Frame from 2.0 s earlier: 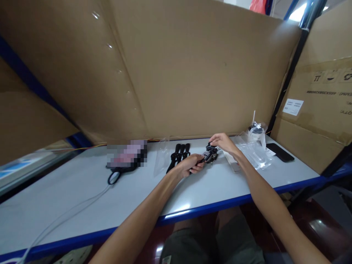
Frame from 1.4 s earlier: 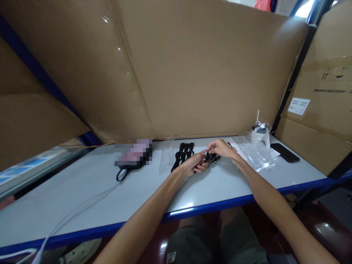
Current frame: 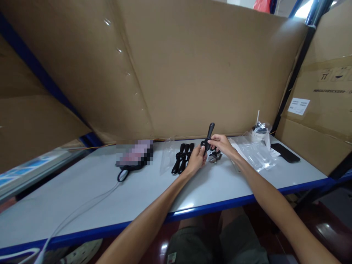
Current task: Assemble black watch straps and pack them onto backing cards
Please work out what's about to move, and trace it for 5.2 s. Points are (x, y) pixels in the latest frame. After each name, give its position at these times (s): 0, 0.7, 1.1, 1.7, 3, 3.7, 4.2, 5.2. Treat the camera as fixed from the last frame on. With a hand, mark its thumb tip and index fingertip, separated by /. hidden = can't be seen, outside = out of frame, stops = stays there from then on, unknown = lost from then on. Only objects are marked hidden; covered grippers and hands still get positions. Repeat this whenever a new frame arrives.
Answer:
black watch strap: (206, 143) (201, 143) (202, 143) (205, 148) (204, 157) (206, 156) stops
left hand: (208, 144)/(206, 149) (202, 141)/(198, 149) (203, 142)/(199, 149) (206, 147)/(203, 152) (209, 158)/(205, 158) (210, 156)/(205, 157) (210, 156)/(207, 156) (210, 156)/(208, 155)
right hand: (207, 141)/(210, 142) (215, 164)/(216, 162) (215, 161)/(214, 164) (212, 148)/(212, 149) (206, 149)/(203, 151) (207, 150)/(202, 151) (208, 149)/(204, 151) (208, 150)/(205, 151)

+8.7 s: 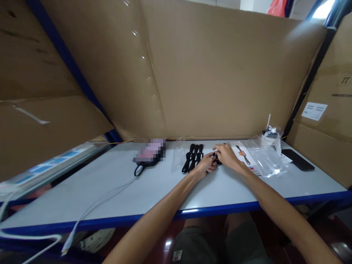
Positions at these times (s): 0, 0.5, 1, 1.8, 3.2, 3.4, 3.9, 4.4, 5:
left hand: (218, 159)/(217, 156) (218, 159)/(218, 156) (216, 154)/(216, 157) (215, 152)/(216, 158) (217, 159)/(218, 157) stops

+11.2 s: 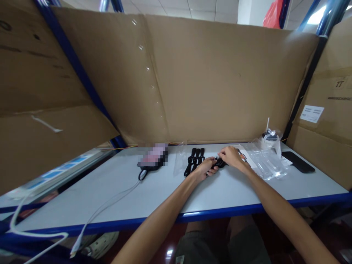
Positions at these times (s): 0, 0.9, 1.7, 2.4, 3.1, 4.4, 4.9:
black watch strap: (218, 162) (216, 155) (216, 154) (215, 149) (214, 149) stops
left hand: (219, 162)/(216, 160) (218, 156)/(212, 156) (218, 155)/(214, 156) (216, 150)/(214, 153) (215, 152)/(215, 153) (213, 157)/(214, 154) (212, 158)/(213, 154)
right hand: (219, 153)/(220, 159) (224, 145)/(224, 152) (223, 149)/(221, 151) (218, 153)/(219, 155) (216, 152)/(214, 147) (215, 151)/(215, 154) (214, 153)/(214, 151)

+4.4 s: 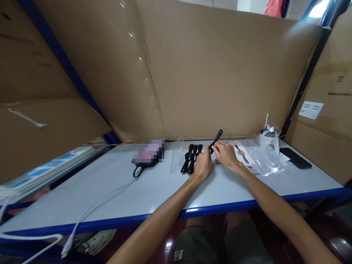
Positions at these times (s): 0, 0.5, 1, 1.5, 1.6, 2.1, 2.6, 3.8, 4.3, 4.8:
right hand: (213, 147)/(212, 151) (211, 149)/(212, 147) (214, 146)/(213, 153) (214, 146)/(214, 152) (214, 146)/(213, 152) (213, 146)/(213, 152) (214, 144)/(213, 150) (216, 141)/(215, 148) (230, 145)/(228, 147) (230, 145)/(229, 147)

